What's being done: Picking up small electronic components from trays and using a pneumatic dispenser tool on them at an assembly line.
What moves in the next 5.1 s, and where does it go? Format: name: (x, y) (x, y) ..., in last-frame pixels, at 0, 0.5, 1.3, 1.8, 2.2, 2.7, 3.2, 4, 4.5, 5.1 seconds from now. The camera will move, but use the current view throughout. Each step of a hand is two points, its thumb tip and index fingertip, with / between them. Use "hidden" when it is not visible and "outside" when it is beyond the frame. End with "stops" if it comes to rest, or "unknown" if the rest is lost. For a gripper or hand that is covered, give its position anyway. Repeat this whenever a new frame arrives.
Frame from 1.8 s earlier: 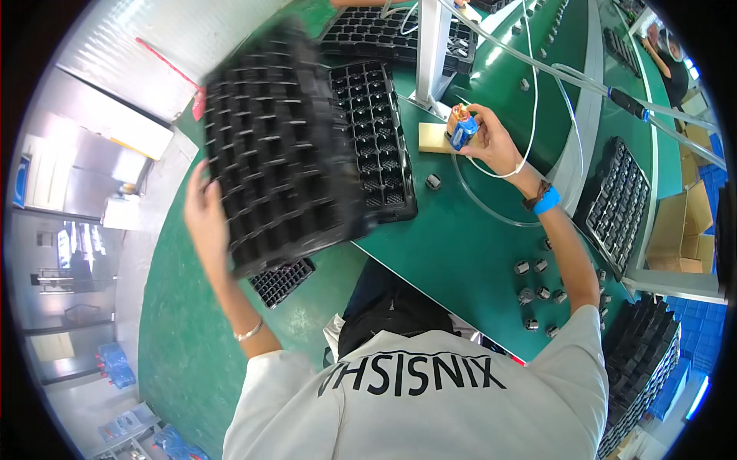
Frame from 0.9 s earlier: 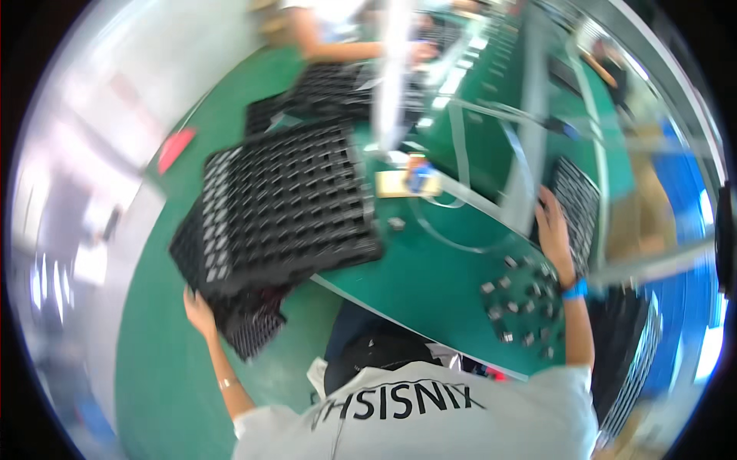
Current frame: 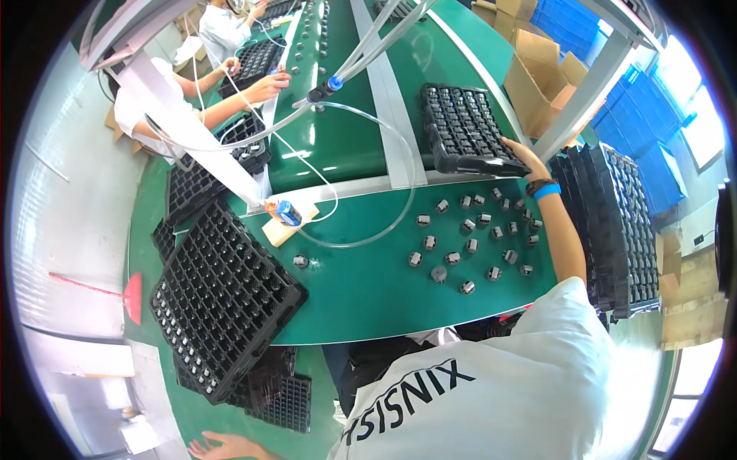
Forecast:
black tray filled with grey plugs: (468, 130) (474, 140) (526, 228) (578, 304) (585, 317) (635, 262) (632, 237) (642, 232) stops
left hand: (202, 433)/(189, 448) (400, 160)/(429, 170) (406, 99)/(470, 114) (485, 234)/(513, 246) (489, 278)/(513, 276) (621, 328)/(619, 325) (634, 316)/(634, 313) (646, 324)/(643, 320) (562, 377)/(571, 377) (485, 363)/(487, 361)
right hand: (503, 141)/(495, 148) (503, 193)/(506, 156) (602, 231)/(583, 228) (643, 281)/(624, 268) (653, 282)/(648, 269) (636, 192)/(632, 185) (652, 270)/(655, 261) (672, 265)/(668, 258) (685, 266)/(691, 255) (558, 322)/(568, 299)

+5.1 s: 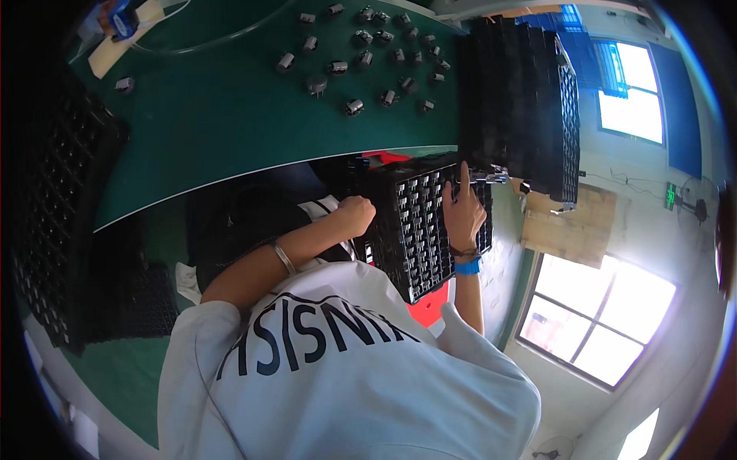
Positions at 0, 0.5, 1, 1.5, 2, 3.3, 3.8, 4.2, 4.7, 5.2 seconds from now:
left hand: (357, 221)/(359, 219) (382, 256)/(385, 240) (355, 275)/(373, 252) (364, 266)/(378, 242) (361, 261)/(375, 226) (352, 246)/(368, 211) (348, 212)/(362, 179) (261, 169)/(274, 139) (232, 66)/(248, 62) outside
right hand: (451, 183)/(468, 161) (461, 186)/(478, 166) (459, 162)/(476, 163) (449, 160)/(485, 137) (466, 149)/(502, 130) (534, 146)/(561, 152) outside outside outside outside

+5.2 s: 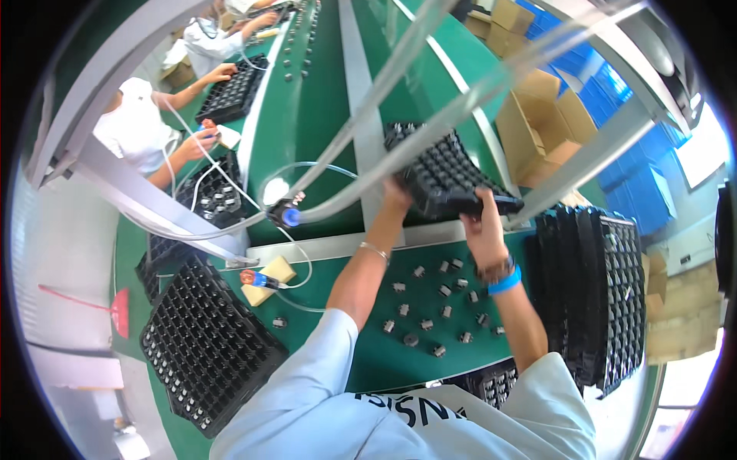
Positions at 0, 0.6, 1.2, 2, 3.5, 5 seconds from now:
blue-taped handheld tool with cable: (256, 278) (256, 278) (256, 278) (256, 278) (256, 278) (278, 256)
black tray filled with grey plugs: (447, 172) (561, 303) (617, 376) (641, 328) (624, 310) (624, 310)
small grey plug adapter: (279, 322) (279, 322) (279, 322) (279, 322) (279, 322) (300, 293)
left hand: (411, 168)/(434, 165) (490, 201)/(533, 202) (582, 286)/(620, 297) (631, 243)/(630, 251) outside (304, 305)/(303, 297)
right hand: (493, 201)/(490, 205) (551, 404)/(567, 370) outside/(573, 431) (644, 384)/(645, 364) (364, 221)/(358, 204) (286, 249)/(288, 229)

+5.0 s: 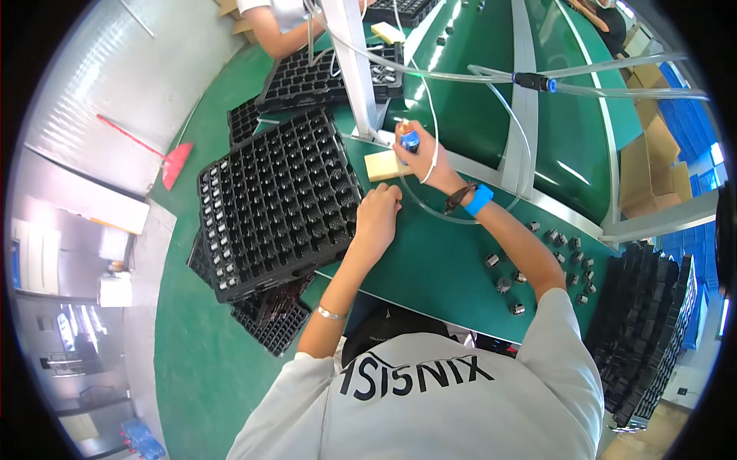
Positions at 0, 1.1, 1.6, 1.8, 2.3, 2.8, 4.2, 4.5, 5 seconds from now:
blue-taped handheld tool with cable: (408, 138) (428, 192) (416, 230) (421, 237) (421, 224) (413, 150) (471, 96) (481, 91) (406, 205)
small grey plug adapter: (395, 193) (391, 242) (407, 264) (409, 272) (410, 255) (407, 163) hidden hidden hidden
small grey plug adapter: (492, 261) hidden hidden hidden hidden hidden (486, 259) (415, 246) (386, 240)
left hand: (395, 207)/(398, 198) (393, 252)/(398, 218) (415, 272)/(393, 245) (424, 276)/(377, 237) (419, 266)/(398, 246) (388, 251)/(371, 229) (482, 274)/(481, 254) (418, 260)/(412, 236) (384, 250)/(373, 230)
right hand: (401, 144)/(411, 126) (440, 162)/(411, 173) (423, 204)/(397, 215) (422, 219)/(400, 225) (430, 197)/(400, 210) (408, 156)/(410, 137) (458, 102)/(470, 95) (471, 94)/(481, 85) (413, 180)/(384, 192)

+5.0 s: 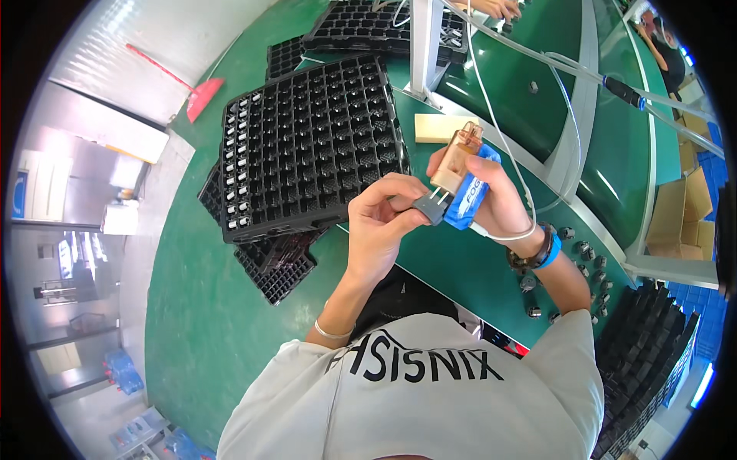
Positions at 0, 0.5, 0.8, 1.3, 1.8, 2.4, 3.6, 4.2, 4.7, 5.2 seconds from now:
blue-taped handheld tool with cable: (464, 175) (483, 151) (465, 117) (460, 118) (458, 118) (529, 82) (465, 183) (475, 113) (465, 114) (460, 114)
small grey plug adapter: (430, 208) (453, 165) (451, 128) hidden hidden hidden hidden hidden hidden hidden
small grey plug adapter: (527, 283) (527, 283) (527, 283) (527, 283) (528, 282) (453, 248) (425, 218) (459, 127) hidden hidden
left hand: (425, 219)/(417, 194) (439, 204)/(419, 172) (444, 211)/(432, 187) (478, 259)/(483, 241) (518, 293)/(531, 275) (451, 265)/(460, 237) (434, 231)/(424, 198) (442, 218)/(421, 185) (452, 235)/(445, 214) (522, 285)/(538, 259)
right hand: (474, 150)/(435, 156) (484, 133)/(462, 131) (455, 121)/(460, 108) (444, 139)/(458, 102) (439, 138)/(455, 100) (518, 83)/(528, 78) (467, 163)/(435, 170) (465, 114)/(466, 105) (447, 129)/(461, 105) (441, 131)/(459, 102)

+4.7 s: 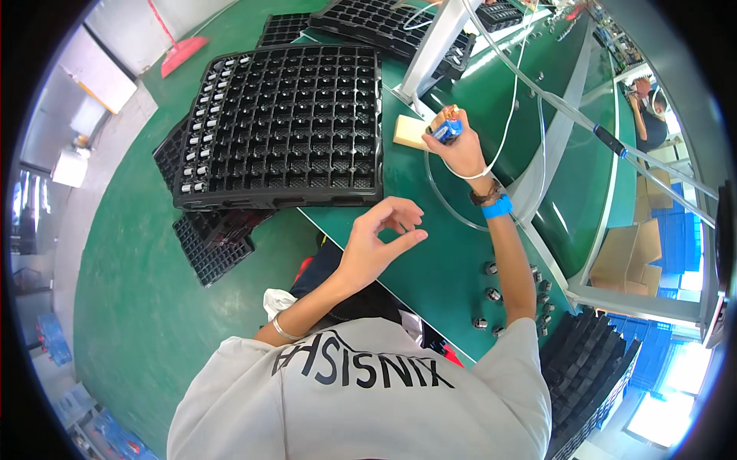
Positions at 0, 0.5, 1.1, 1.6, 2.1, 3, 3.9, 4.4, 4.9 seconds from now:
blue-taped handheld tool with cable: (447, 127) (442, 126) (445, 124) (448, 123) (448, 123) (481, 125) (458, 175) (448, 127) (448, 127)
small grey plug adapter: (493, 294) (493, 294) (491, 294) (491, 293) (466, 280) (388, 201) (427, 195) (434, 138) hidden
left hand: (420, 236)/(416, 214) (472, 297)/(491, 274) (472, 319)/(494, 297) (480, 306)/(498, 296) (463, 291)/(475, 278) (384, 217)/(394, 188) (422, 224)/(396, 164) (405, 210)/(402, 190) (404, 211)/(404, 197)
right hand: (426, 137)/(445, 117) (420, 137)/(443, 115) (429, 129)/(438, 122) (430, 128)/(440, 119) (429, 129)/(440, 117) (484, 110)/(474, 109) (470, 147)/(445, 146) (435, 127)/(445, 116) (429, 132)/(440, 122)

